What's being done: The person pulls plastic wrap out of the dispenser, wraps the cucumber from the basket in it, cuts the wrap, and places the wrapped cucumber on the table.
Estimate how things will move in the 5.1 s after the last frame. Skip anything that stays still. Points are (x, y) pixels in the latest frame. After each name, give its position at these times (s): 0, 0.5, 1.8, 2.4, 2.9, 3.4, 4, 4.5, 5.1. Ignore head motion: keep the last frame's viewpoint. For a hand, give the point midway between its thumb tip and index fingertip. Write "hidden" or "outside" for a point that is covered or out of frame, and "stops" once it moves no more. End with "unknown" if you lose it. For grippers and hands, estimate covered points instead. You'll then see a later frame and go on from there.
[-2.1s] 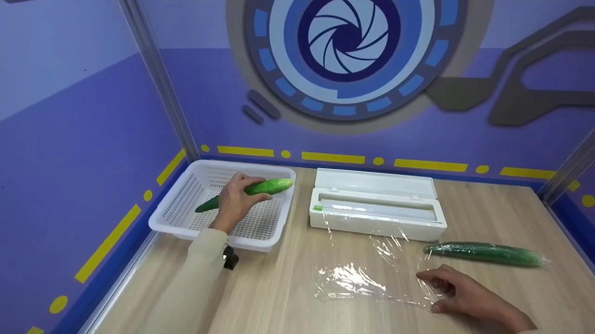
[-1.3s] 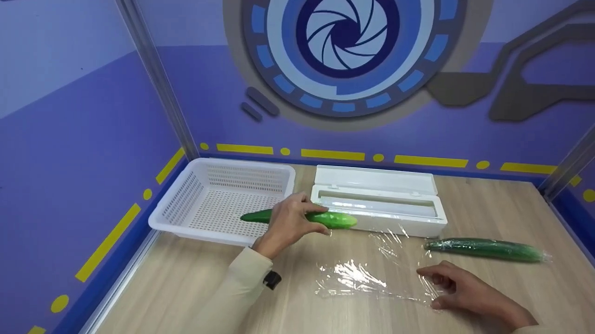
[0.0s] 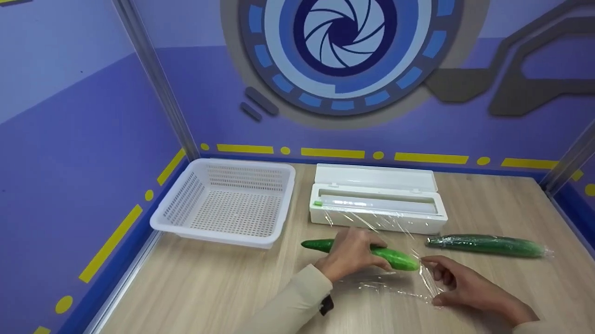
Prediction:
green cucumber: (362, 251) (375, 264) (383, 270) stops
clear plastic wrap sheet: (383, 274) (383, 274) (383, 274) (383, 274) (383, 274) (383, 274) (383, 274) (389, 250) (393, 250)
left hand: (392, 260) (405, 272) stops
right hand: (430, 282) (430, 281) (430, 281) (431, 280) (429, 280) (430, 279) (439, 296) (435, 305) (439, 294)

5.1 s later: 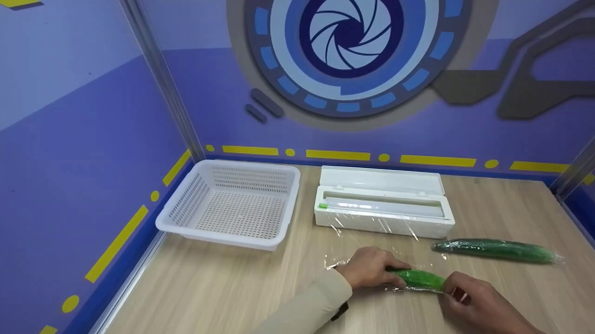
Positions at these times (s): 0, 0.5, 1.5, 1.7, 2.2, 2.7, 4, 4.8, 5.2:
clear plastic wrap sheet: (402, 257) (402, 257) (398, 257) (399, 257) (398, 256) (397, 255) (394, 253) (388, 256) (388, 255)
left hand: (410, 280) (411, 279) (411, 280) (411, 280) (411, 281) (411, 280) (410, 280) (373, 278) (351, 298)
right hand: (446, 299) (445, 299) (460, 282) (454, 280) (443, 279) (440, 284) (441, 294) stops

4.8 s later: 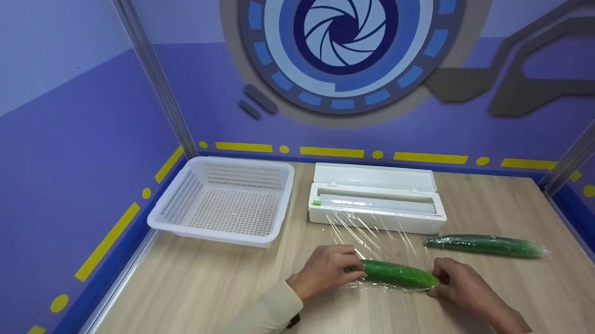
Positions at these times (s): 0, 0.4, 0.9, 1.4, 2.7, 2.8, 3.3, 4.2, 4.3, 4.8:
left hand: (366, 275) (345, 294) (339, 277) (343, 267) (333, 255) (332, 254) (336, 262) (341, 260) (342, 269) (341, 267)
right hand: (433, 290) (433, 290) (432, 290) (433, 289) (430, 289) (430, 289) (430, 288) (431, 290) (430, 290) (426, 280)

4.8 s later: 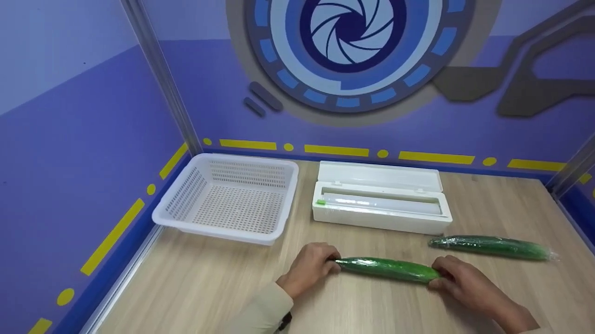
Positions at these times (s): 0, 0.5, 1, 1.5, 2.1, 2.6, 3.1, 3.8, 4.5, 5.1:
green cucumber: (388, 268) (388, 265) (387, 265) (386, 265) (386, 263) (384, 264) (384, 262) (384, 259) (381, 256) (383, 254)
left hand: (345, 267) (343, 263) (343, 265) (343, 264) (343, 259) (340, 256) (341, 260) (341, 257) stops
right hand: (430, 281) (431, 267) (430, 274) (429, 274) (429, 268) (426, 273) (424, 270) (426, 267) (423, 264) (423, 263)

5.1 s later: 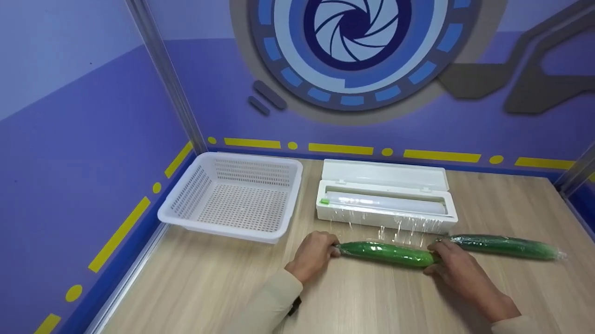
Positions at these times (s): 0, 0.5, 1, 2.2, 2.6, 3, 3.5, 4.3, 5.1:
left hand: (344, 253) (343, 250) (344, 253) (343, 251) (341, 250) (341, 249) (338, 230) (331, 199) (332, 200)

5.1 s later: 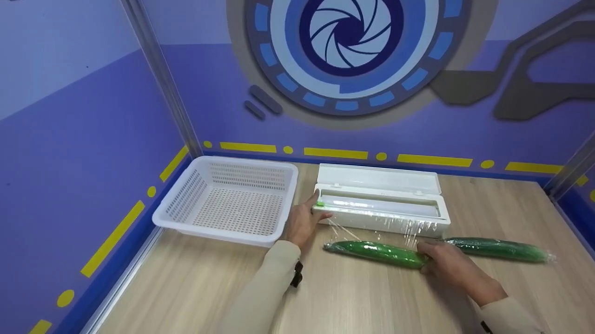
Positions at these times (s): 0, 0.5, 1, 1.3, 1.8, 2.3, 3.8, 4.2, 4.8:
clear plastic wrap sheet: (379, 238) (379, 237) (378, 235) (376, 236) (366, 237) stops
right hand: (422, 268) (422, 268) (420, 266) (418, 260) (408, 234) (381, 222) (343, 205) (332, 205) (323, 206)

